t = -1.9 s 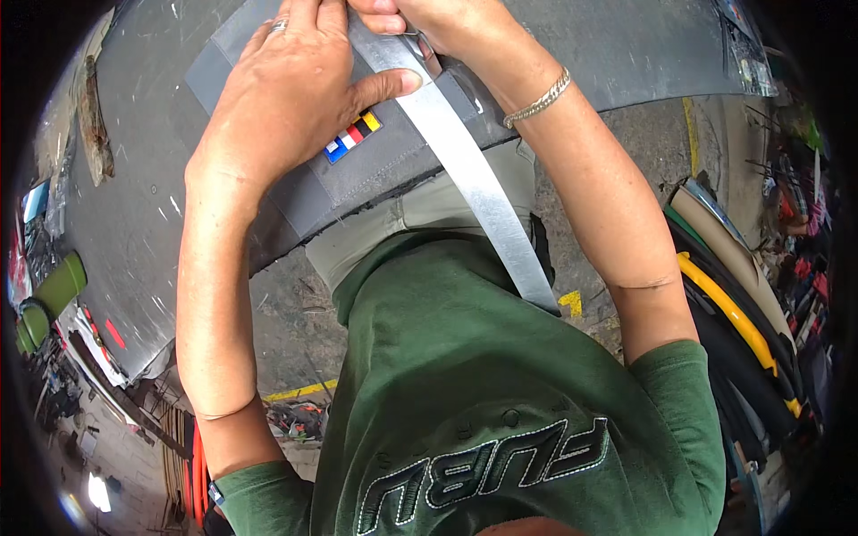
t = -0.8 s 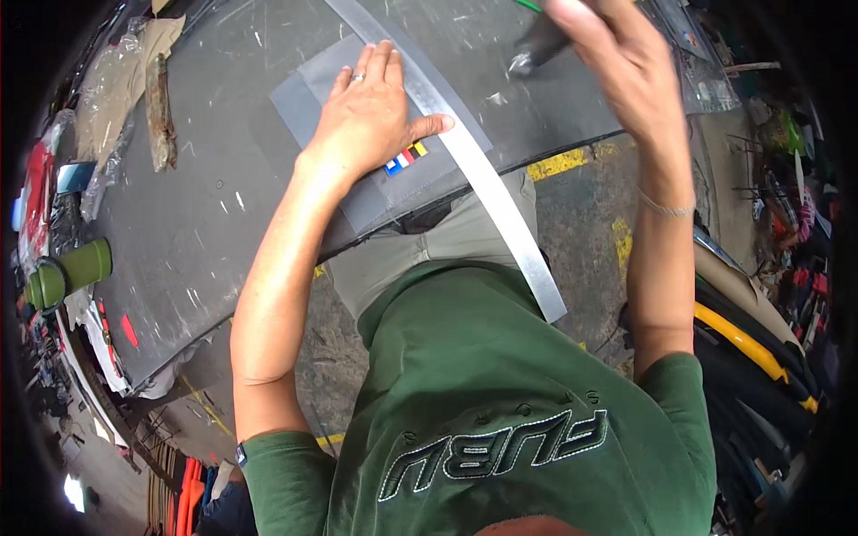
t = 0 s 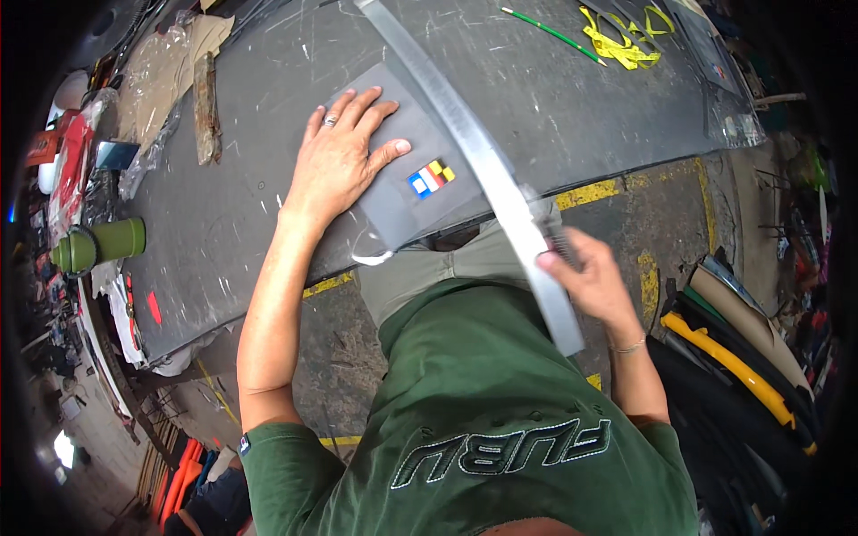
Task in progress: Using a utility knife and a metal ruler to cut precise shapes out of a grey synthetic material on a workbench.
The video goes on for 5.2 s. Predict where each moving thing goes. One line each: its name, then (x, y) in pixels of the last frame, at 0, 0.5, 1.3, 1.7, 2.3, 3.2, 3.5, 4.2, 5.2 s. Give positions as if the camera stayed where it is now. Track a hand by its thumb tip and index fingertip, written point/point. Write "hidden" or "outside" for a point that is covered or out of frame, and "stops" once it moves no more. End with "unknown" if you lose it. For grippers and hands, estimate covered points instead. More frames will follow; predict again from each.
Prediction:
long metal ruler: (483, 158) (533, 117) (637, 113) (632, 117) (593, 132) (445, 164) (451, 165) stops
utility knife: (556, 239) (642, 220) (661, 242) (652, 236) (625, 242) (518, 234) (518, 230) (524, 222) (522, 220)
grey fabric panel with flag patch: (402, 150) (370, 135) (483, 111) stops
left hand: (413, 152)/(394, 103) (343, 172)/(313, 134) (385, 180)/(344, 109) (414, 173)/(373, 101) (418, 196)/(377, 96) (421, 196)/(370, 97) (415, 185)/(373, 94) (436, 148)/(392, 90) (437, 165)/(395, 88)
right hand: (542, 259)/(547, 250) (623, 230)/(620, 225) (645, 234)/(640, 252) (630, 233)/(626, 248) (595, 235)/(599, 244) (500, 245)/(519, 252) (501, 242)/(512, 245) (500, 232)/(504, 234) (503, 235)/(505, 236)

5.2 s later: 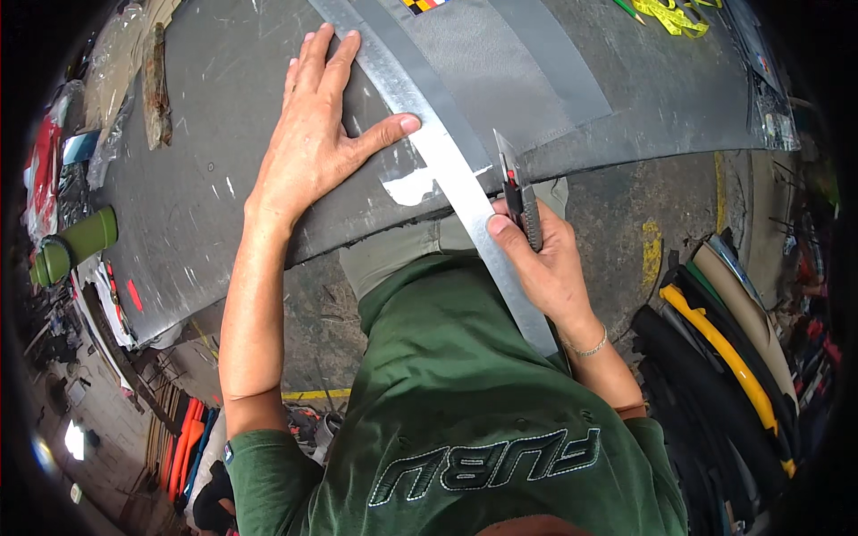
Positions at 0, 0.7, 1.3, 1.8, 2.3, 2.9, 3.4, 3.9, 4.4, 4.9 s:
utility knife: (520, 201) (521, 197) (524, 196) (527, 193) (527, 203) (529, 201) (531, 200) (522, 179) (495, 158) (501, 152)
right hand: (495, 220)/(498, 217) (490, 209)/(492, 207) (491, 211)/(493, 210) (493, 212)/(494, 211) (493, 214)/(496, 215) (493, 213)/(497, 215) (495, 213)/(498, 215) (486, 202)/(487, 202) (471, 188)/(465, 185) (479, 182)/(471, 179)

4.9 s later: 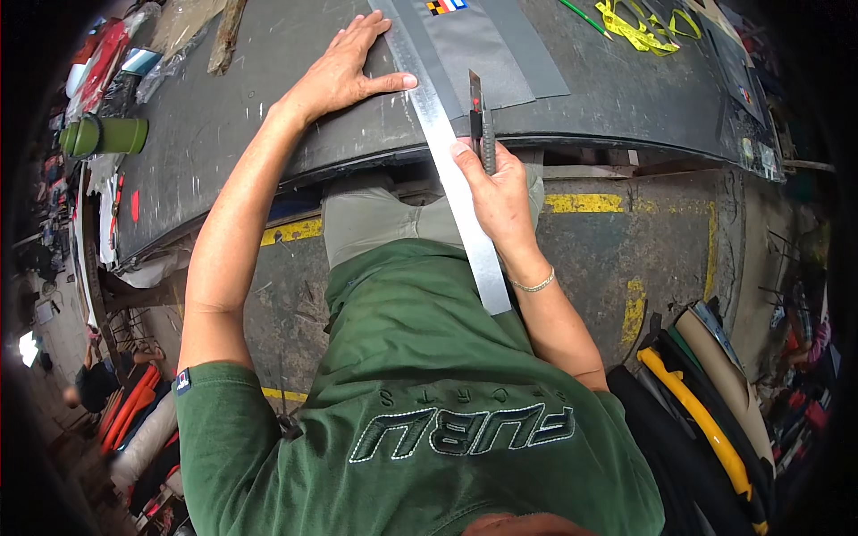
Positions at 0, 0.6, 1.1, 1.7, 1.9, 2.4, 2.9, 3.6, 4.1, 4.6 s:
utility knife: (481, 127) (483, 130) (485, 131) (483, 134) (484, 136) (522, 161) (430, 35) (429, 40) (426, 31) (429, 42)
right hand: (458, 146)/(454, 149) (459, 148)/(456, 151) (460, 149)/(457, 153) (459, 150)/(458, 155) (458, 154)/(459, 159) (503, 170)/(520, 143) (452, 60)/(436, 16) (454, 63)/(436, 25) (447, 49)/(432, 20) (449, 63)/(437, 33)

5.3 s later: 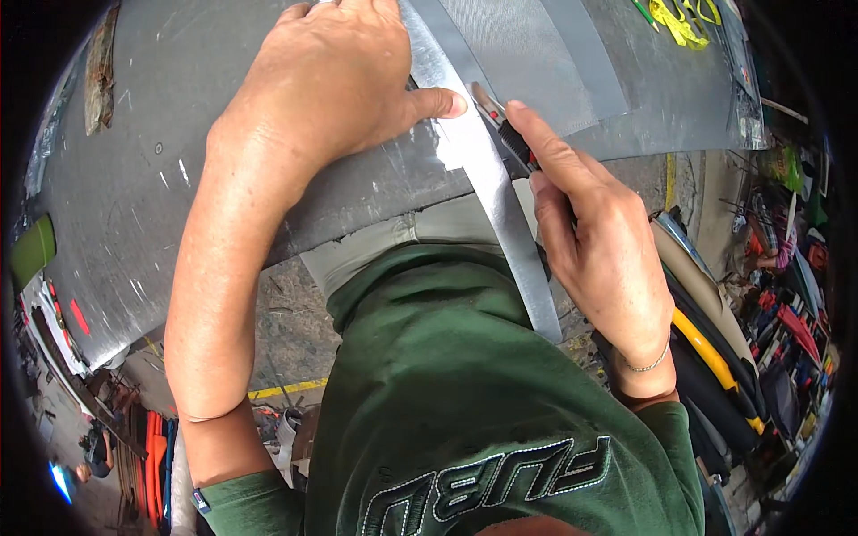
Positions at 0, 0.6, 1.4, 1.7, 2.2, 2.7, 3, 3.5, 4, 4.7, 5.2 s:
long metal ruler: (463, 127) (462, 129) (456, 127) (457, 128) (458, 131) (459, 132) (459, 133) (461, 133) (462, 134) (472, 131) (445, 135)
utility knife: (512, 138) (583, 135) (573, 61) (564, 19) (467, 57) (467, 61) (467, 62) (471, 63) (468, 78) (475, 61) (690, 114)
right hand: (550, 186)/(521, 113) (591, 205)/(588, 126) outside unknown

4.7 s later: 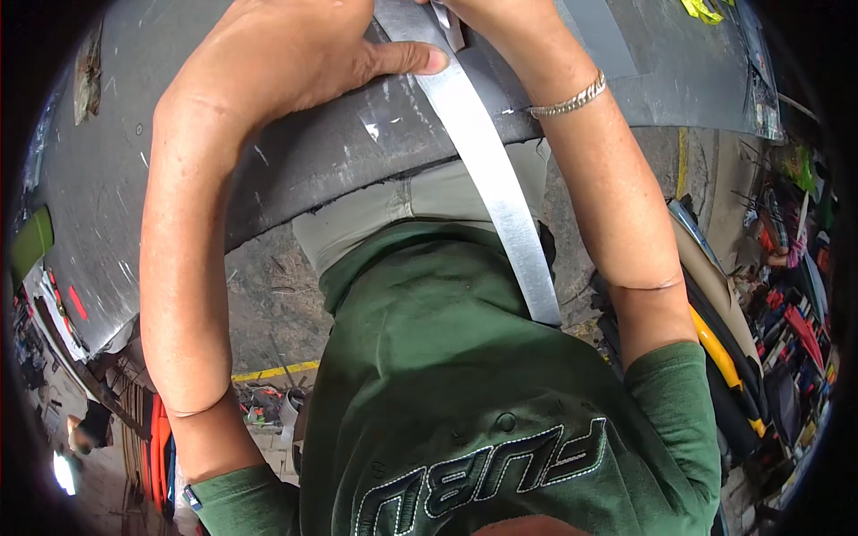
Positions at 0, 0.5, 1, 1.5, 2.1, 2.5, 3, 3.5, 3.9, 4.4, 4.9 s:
long metal ruler: (452, 96) (425, 102) (415, 109) (441, 74) (587, 61) (564, 51) (521, 48) (441, 63) stops
utility knife: (445, 19) (695, 66) (607, 217) (552, 255) (647, 214) (627, 228) (581, 208) (505, 212) (504, 210) (526, 184) (529, 169)
grey fabric panel with flag patch: (563, 24) (563, 24) (563, 24) (563, 24) outside outside outside outside stops
left hand: (434, 58)/outside (399, 75)/outside (402, 99)/outside (314, 49)/outside (345, 29)/outside (383, 86)/outside (451, 104)/(421, 11) (427, 56)/outside (422, 60)/outside (434, 60)/outside (427, 63)/outside

